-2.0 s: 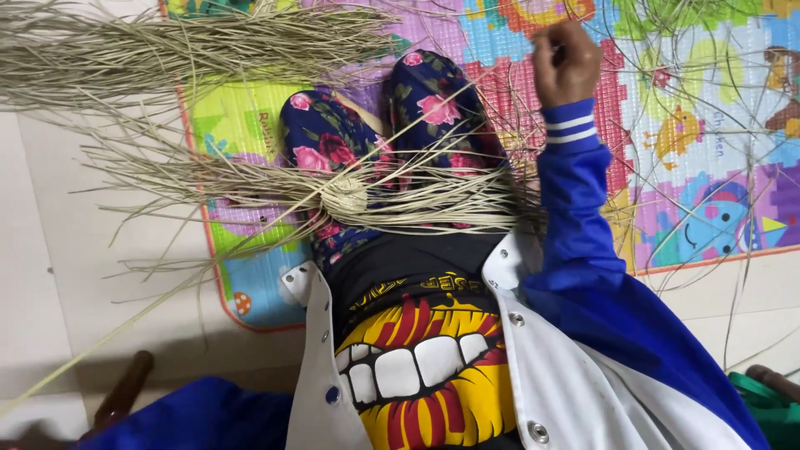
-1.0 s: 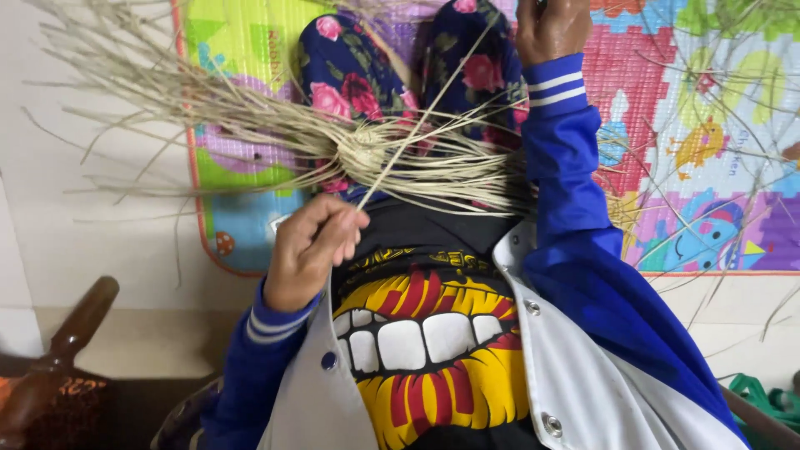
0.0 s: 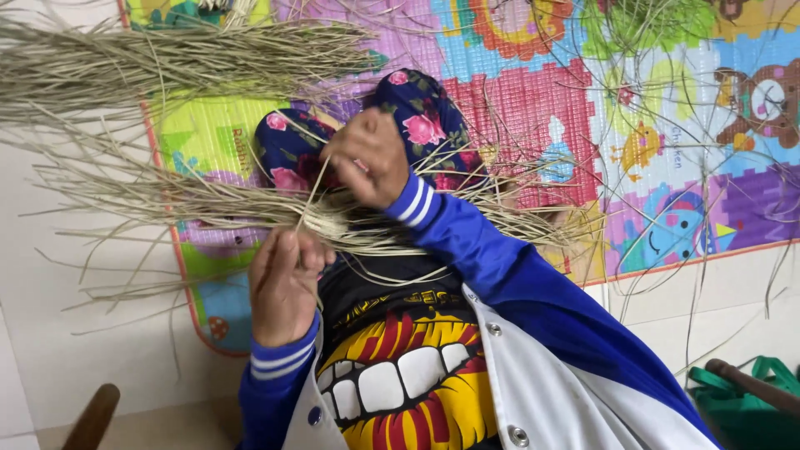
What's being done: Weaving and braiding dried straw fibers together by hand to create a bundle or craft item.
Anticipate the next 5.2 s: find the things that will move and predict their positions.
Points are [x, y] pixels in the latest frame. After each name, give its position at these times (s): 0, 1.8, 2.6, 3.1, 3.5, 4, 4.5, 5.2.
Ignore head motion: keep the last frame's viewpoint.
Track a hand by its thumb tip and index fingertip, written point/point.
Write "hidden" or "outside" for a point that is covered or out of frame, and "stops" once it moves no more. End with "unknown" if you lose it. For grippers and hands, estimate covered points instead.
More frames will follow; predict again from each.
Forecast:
single long straw strand: [315, 190] [312, 150] [282, 249] [362, 185] [384, 162] [308, 151] [358, 183] [297, 183]
right hand: [334, 159]/[323, 155] [365, 117]/[366, 119] [440, 96]/[439, 101] [394, 166]/[395, 167] [447, 95]/[450, 102] [360, 161]/[346, 152] [349, 151]/[352, 152] [324, 208]/[323, 204]

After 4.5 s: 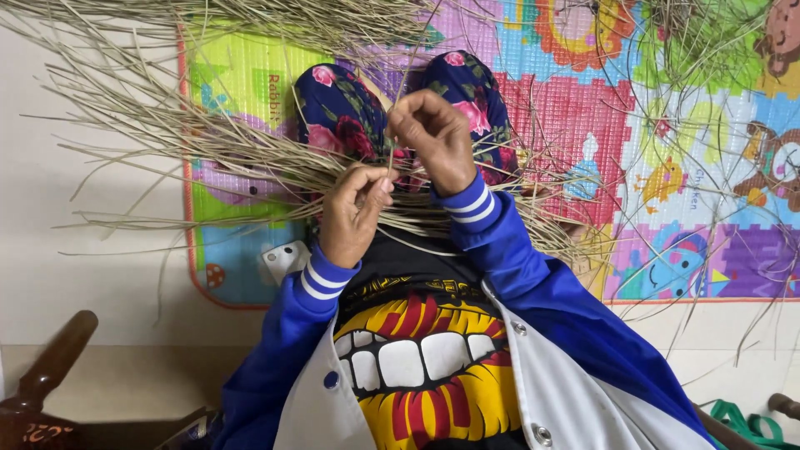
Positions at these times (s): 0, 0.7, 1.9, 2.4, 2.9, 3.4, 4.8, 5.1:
single long straw strand: [391, 153] [331, 138] [332, 175] [310, 187] [301, 205] [341, 169] [298, 197] [302, 194]
left hand: [387, 178]/[393, 172] [354, 153]/[350, 141] [322, 162]/[326, 157] [265, 134]/[273, 125] [233, 124]/[240, 115] [327, 149]/[326, 152] [246, 119]/[239, 126] [231, 87]/[221, 92]
right hand: [390, 116]/[392, 118] [352, 171]/[351, 165] [342, 190]/[342, 190] [339, 222]/[343, 225] [351, 257]/[357, 258] [343, 182]/[352, 192] [342, 250]/[366, 269] [358, 264]/[381, 281]

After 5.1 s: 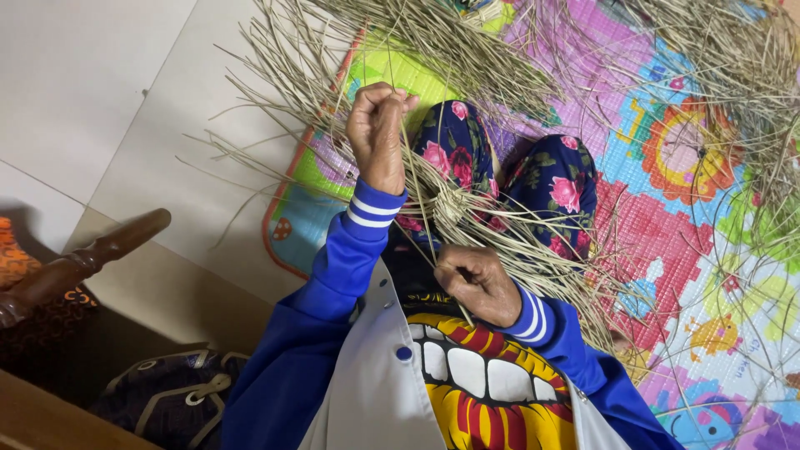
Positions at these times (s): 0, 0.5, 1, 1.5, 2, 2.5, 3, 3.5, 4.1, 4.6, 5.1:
single long straw strand: [419, 194] [424, 185] [455, 153] [522, 225] [564, 210] [574, 211] [583, 203] [576, 223] [564, 235] [575, 181] [464, 272]
left hand: [402, 97]/[395, 97] [392, 48]/[388, 47] [411, 46]/[410, 44] [521, 216]/[537, 210] [573, 184]/[567, 184] [456, 45]/[454, 47] [599, 186]/[615, 180] [558, 222]/[557, 219] [508, 226]/[501, 231] [384, 73]/[386, 86] [189, 26]/outside
right hand: [440, 268]/[451, 292] [450, 289]/[462, 304] [489, 238]/[482, 242] [534, 227]/[525, 246] [565, 239]/[558, 259] [762, 395]/[769, 416] [561, 225]/[551, 224] [572, 234]/[590, 213] [648, 209]/[640, 215] [756, 292]/[756, 292] [768, 307]/[767, 305]

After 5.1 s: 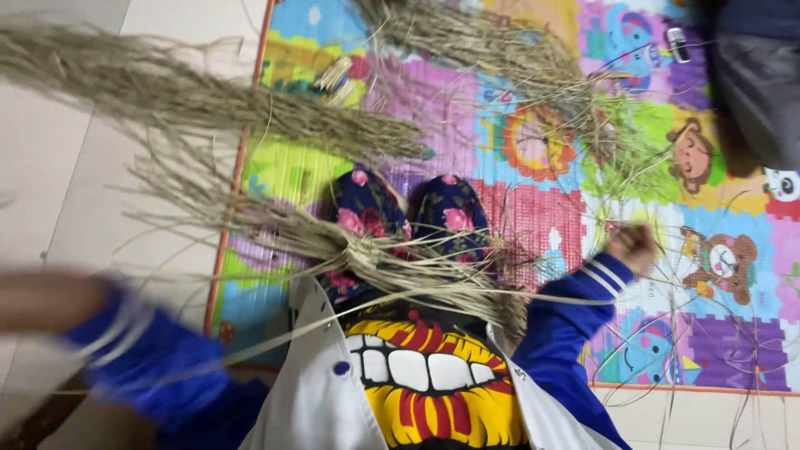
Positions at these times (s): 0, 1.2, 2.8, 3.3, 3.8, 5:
single long straw strand: [362, 306] [379, 217] [361, 245] [400, 226] hidden [320, 230]
left hand: [3, 207]/[7, 184] [265, 231]/[265, 221] unknown
right hand: [646, 224]/[644, 223] [383, 228]/[379, 223] [384, 246]/[379, 245] [474, 201]/[473, 201] [484, 178]/[491, 165] [364, 229]/[364, 228]

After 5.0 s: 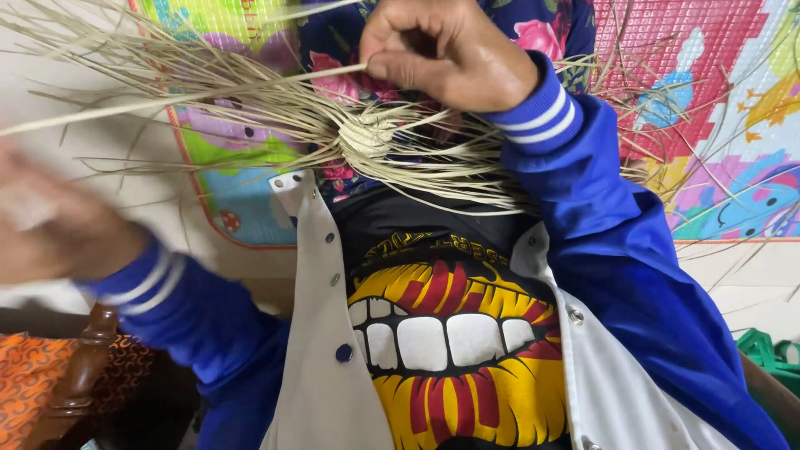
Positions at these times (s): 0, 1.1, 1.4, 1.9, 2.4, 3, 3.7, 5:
partly woven straw bundle: [366, 138] [359, 143] [361, 143] [357, 146] [361, 145] [350, 152] [348, 157] [356, 152]
single long straw strand: [288, 81] [345, 125] [346, 123] [345, 131] [358, 117] [339, 138] [334, 144] [354, 131]
left hand: [71, 135]/[50, 113] [334, 133]/[327, 128] [338, 134]/[334, 127] [330, 152]/[329, 152] [338, 160]/[332, 159] [331, 148]/[334, 148] [340, 156]/[336, 157] [345, 153]/[344, 151]
right hand: [369, 75]/[370, 75] [366, 122]/[365, 121] [363, 123]/[364, 122] [371, 109]/[369, 113] [391, 72]/[391, 72] [348, 124]/[346, 129] [340, 137]/[340, 137] [363, 153]/[363, 151]

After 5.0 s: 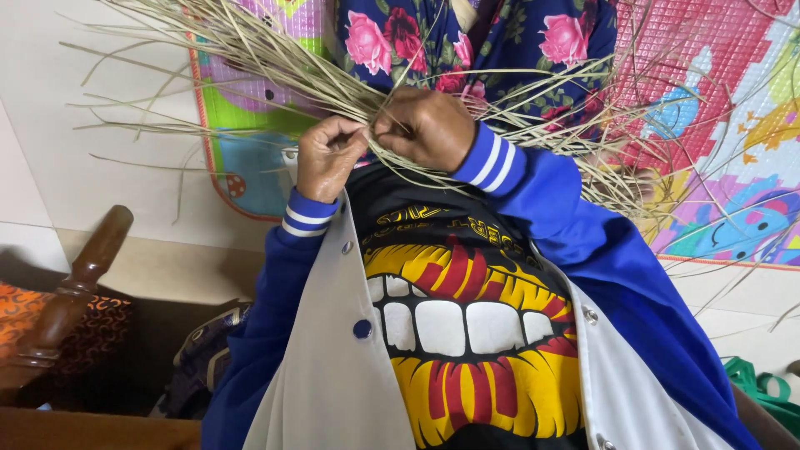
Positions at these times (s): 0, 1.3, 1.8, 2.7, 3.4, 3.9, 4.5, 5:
single long straw strand: [379, 115] [386, 117] [360, 102] [377, 116] [389, 116] [391, 114] [379, 108] [378, 112]
left hand: [365, 137]/[365, 135] [376, 144]/[377, 128] [370, 133]/[370, 132] [376, 132]/[380, 130] [376, 126]/[374, 137] [380, 125]/[372, 132] [378, 141]/[375, 129] [381, 128]/[371, 120]
right hand: [386, 138]/[387, 136] [365, 145]/[378, 138] [379, 114]/[377, 117] [389, 137]/[388, 133] [397, 145]/[399, 136] [387, 137]/[403, 137] [383, 130]/[384, 113] [394, 124]/[395, 109]

